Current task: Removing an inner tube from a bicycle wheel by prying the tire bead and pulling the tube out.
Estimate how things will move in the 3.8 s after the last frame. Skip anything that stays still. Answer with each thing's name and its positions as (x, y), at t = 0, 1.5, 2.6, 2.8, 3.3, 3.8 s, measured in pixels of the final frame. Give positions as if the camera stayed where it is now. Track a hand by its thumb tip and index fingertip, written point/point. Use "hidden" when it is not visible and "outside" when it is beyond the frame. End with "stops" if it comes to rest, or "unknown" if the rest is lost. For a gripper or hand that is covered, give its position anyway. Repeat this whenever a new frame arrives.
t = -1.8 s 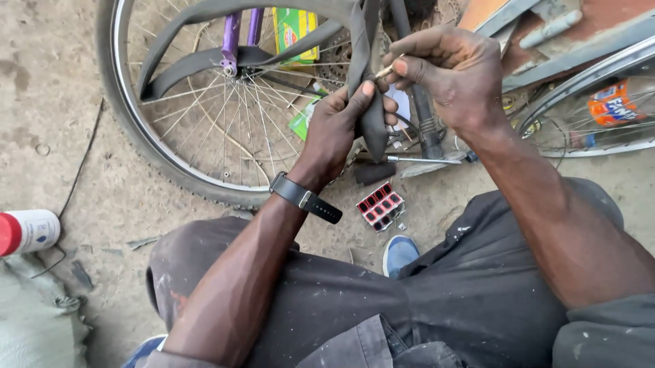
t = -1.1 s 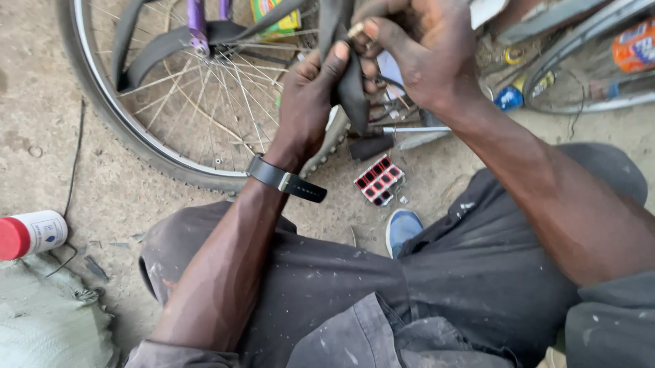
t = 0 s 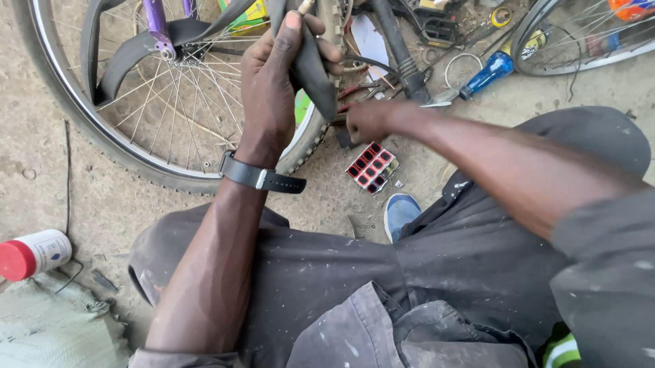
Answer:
grey rubber inner tube: (299, 41) outside outside (276, 2) (278, 45) (282, 45)
small metal valve core: (305, 6) outside (327, 13) (328, 16) (317, 11) (327, 8)
left hand: (292, 21)/(323, 31) (295, 14)/(316, 26) (308, 34)/(320, 57) (311, 33)/(318, 60) (289, 30)/(310, 53) (292, 24)/(309, 52)
right hand: (357, 137)/(367, 138) (364, 83)/(348, 66) (328, 28)/outside (326, 24)/(334, 5) (315, 11)/(328, 12) outside/(368, 40)

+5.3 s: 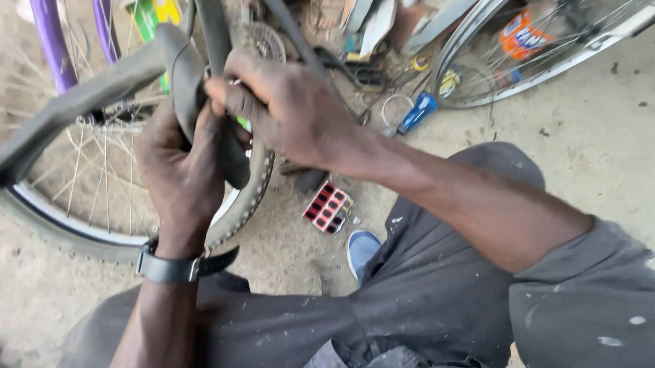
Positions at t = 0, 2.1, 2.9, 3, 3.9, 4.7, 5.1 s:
grey rubber inner tube: (186, 82) hidden (172, 126) (167, 104) (195, 110) (163, 150) (129, 129)
right hand: (211, 92)/(226, 103) (279, 183)/(286, 181) (293, 196)/(300, 188) (302, 181)/(308, 169) outside (260, 139)/(236, 106) (246, 176)/(209, 155)

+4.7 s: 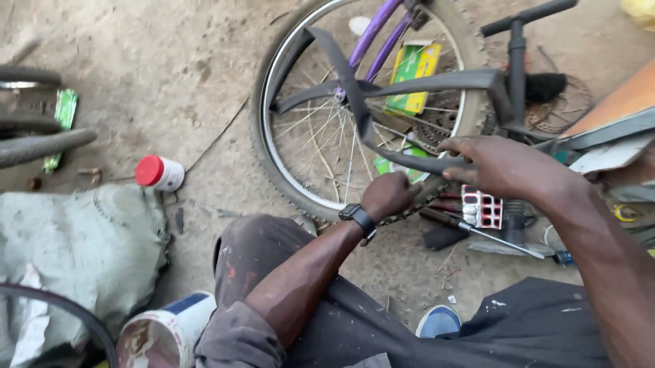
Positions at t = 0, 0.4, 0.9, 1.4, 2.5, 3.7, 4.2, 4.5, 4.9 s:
grey rubber inner tube: (374, 143) (372, 120) (372, 120) (372, 120) (372, 120) (372, 120) hidden hidden hidden
left hand: (424, 182)/(405, 196) (433, 193)/(430, 185) outside unknown
right hand: (446, 178)/(441, 146) (430, 195)/(414, 167) outside/(402, 332) unknown

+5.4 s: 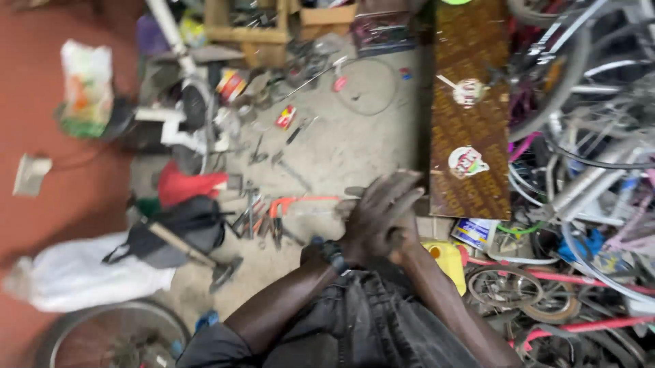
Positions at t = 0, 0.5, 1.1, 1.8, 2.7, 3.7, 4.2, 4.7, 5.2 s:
stained translucent plastic bag: hidden hidden (260, 78) (260, 78) (260, 78) (249, 60) (237, 41) outside outside
left hand: (420, 227)/(426, 180) (365, 61)/(379, 73) (342, 54)/(344, 57) (300, 30)/(302, 37) (307, 90)/(307, 92) (289, 69)/(292, 69) (260, 53)/(257, 57) outside outside
right hand: (399, 171)/(387, 172) (389, 104)/(384, 101) (379, 53)/(375, 55) (341, 11)/(340, 18) (297, 43)/(298, 51) (259, 52)/(260, 51) (238, 28)/(239, 29) outside outside

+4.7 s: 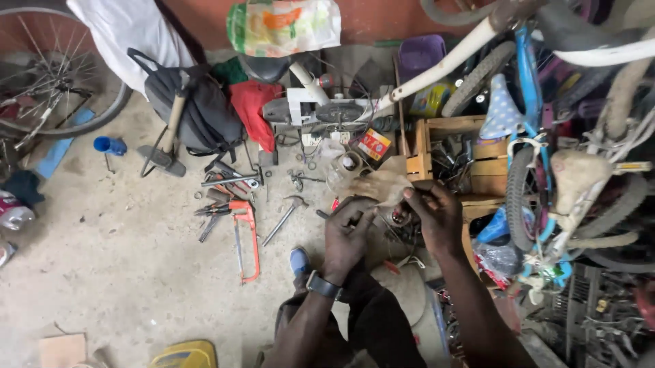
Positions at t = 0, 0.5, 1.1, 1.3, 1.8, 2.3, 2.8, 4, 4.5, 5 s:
stained translucent plastic bag: (381, 185) (343, 277) (269, 220) (253, 213) (225, 244) (200, 266) (145, 280) outside outside outside
left hand: (378, 209)/(378, 204) (349, 291)/(331, 232) (235, 216)/(231, 214) (198, 217)/(197, 216) (136, 241)/(152, 249) (78, 288)/(102, 298) outside/(42, 331) outside outside outside
right hand: (400, 192)/(402, 192) (375, 249)/(372, 233) (303, 245)/(302, 226) (280, 209)/(278, 197) (248, 250)/(236, 187) (237, 264)/(228, 250) (177, 342)/(161, 314) outside outside outside

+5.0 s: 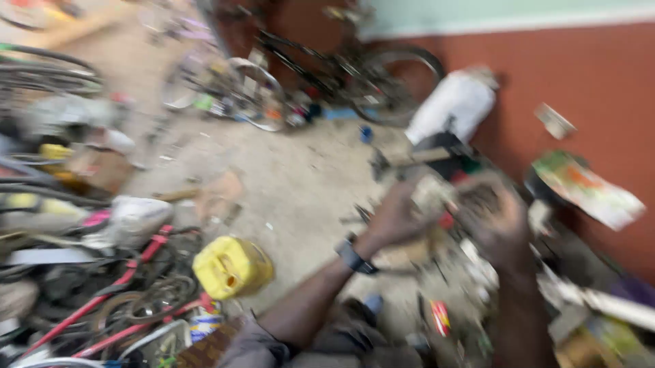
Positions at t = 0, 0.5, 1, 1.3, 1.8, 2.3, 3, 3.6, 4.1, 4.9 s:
stained translucent plastic bag: (422, 220) (436, 218) (424, 194) (422, 211) (418, 202) (417, 256) (400, 334) (306, 327) (265, 308) (179, 302)
left hand: (449, 209)/(446, 184) (459, 197)/(460, 192) (437, 196)/(440, 186) (445, 205)/(444, 189) (448, 201)/(450, 177) (439, 247)/(429, 232) (412, 300)/(405, 288) (318, 278)/(312, 272) (257, 279)/(256, 266) (143, 276)/(152, 279)
right hand: (454, 208)/(466, 190) (470, 205)/(485, 188) (447, 209)/(448, 198) (464, 199)/(459, 191) (459, 189)/(464, 182) (452, 229)/(464, 225) (423, 330)/(449, 313) (357, 277)/(354, 258) (297, 275)/(299, 273) (210, 261)/(209, 259)

